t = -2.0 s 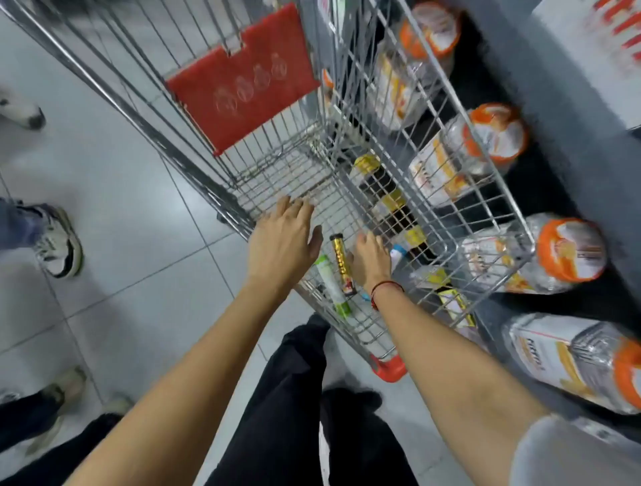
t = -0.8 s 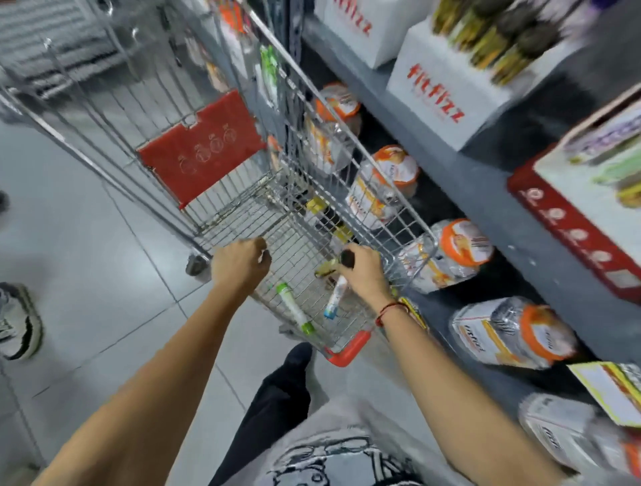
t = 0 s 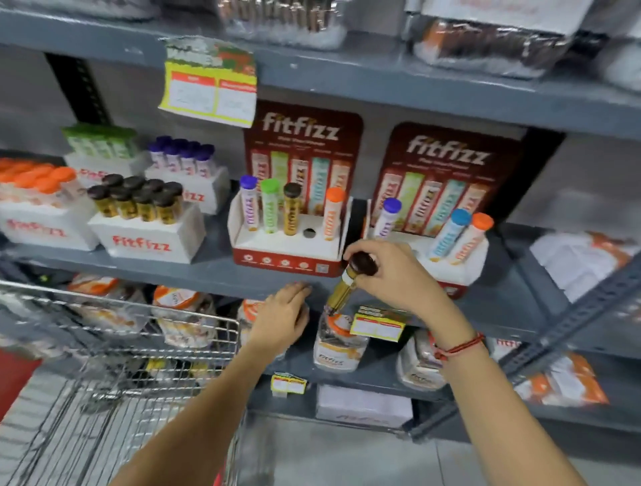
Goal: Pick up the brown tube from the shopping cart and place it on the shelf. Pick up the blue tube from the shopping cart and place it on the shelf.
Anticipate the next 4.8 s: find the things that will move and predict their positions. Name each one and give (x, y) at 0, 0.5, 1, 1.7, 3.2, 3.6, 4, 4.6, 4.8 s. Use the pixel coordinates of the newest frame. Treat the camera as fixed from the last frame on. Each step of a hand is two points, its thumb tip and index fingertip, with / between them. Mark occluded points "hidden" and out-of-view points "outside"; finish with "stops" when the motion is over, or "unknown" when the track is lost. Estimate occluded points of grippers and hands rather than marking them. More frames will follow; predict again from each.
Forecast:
brown tube with dark cap: (347, 284) (392, 266) (425, 229) (429, 228) hidden hidden hidden (433, 233) (433, 233)
blue tube with blue cap: (204, 423) (204, 423) (204, 423) (204, 423) (204, 423) (204, 423) (206, 429) (192, 347) (228, 295)
left hand: (301, 312)/(305, 291) (320, 316)/(321, 287) (329, 316)/(323, 288) (327, 315)/(324, 289) (98, 445)/(99, 432) (108, 453)/(105, 448) (110, 453)/(107, 451) (139, 434)/(136, 426) (211, 362)/(202, 344)
right hand: (355, 274)/(342, 255) (399, 247)/(399, 240) (431, 208)/(436, 202) (432, 212)/(439, 203) (181, 396)/(182, 397) (195, 407)/(206, 393) (200, 407)/(208, 389) (190, 329)/(196, 308) (229, 277)/(235, 255)

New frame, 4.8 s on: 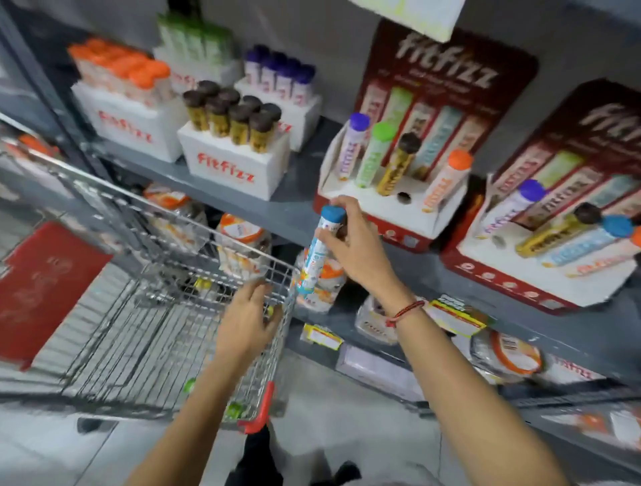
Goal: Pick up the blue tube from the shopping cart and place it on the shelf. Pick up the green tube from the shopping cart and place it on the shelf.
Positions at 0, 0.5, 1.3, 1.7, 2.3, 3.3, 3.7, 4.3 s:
blue tube with blue cap: (319, 251) (450, 216) (448, 196) (436, 169) (426, 175) hidden hidden hidden
left hand: (276, 309)/(270, 288) (372, 285)/(375, 248) (364, 286)/(375, 250) (363, 284)/(374, 249) (363, 283)/(374, 249) (146, 370)/(140, 351) (141, 362)/(142, 355) (141, 362)/(144, 358)
right hand: (319, 230)/(329, 206) (454, 195)/(459, 173) (462, 170)/(460, 150) (440, 140)/(448, 137) (415, 160)/(433, 147) (223, 340)/(224, 342) (225, 402)/(233, 394) (237, 393)/(241, 386)

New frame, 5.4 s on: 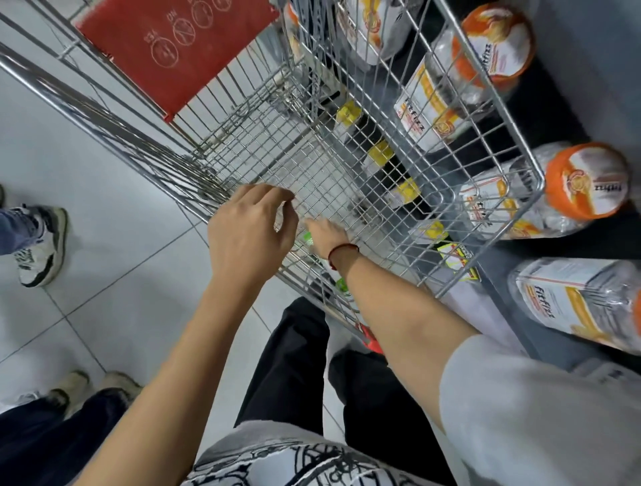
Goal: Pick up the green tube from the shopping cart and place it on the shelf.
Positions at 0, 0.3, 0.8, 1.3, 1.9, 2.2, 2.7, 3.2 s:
green tube with green cap: (325, 262) (348, 251) (420, 216) outside hidden hidden hidden hidden
left hand: (288, 201)/(290, 197) (287, 205)/(288, 200) (312, 205)/(316, 195) outside outside outside outside outside
right hand: (316, 243)/(308, 224) (345, 231)/(344, 214) (434, 206)/(444, 173) outside unknown

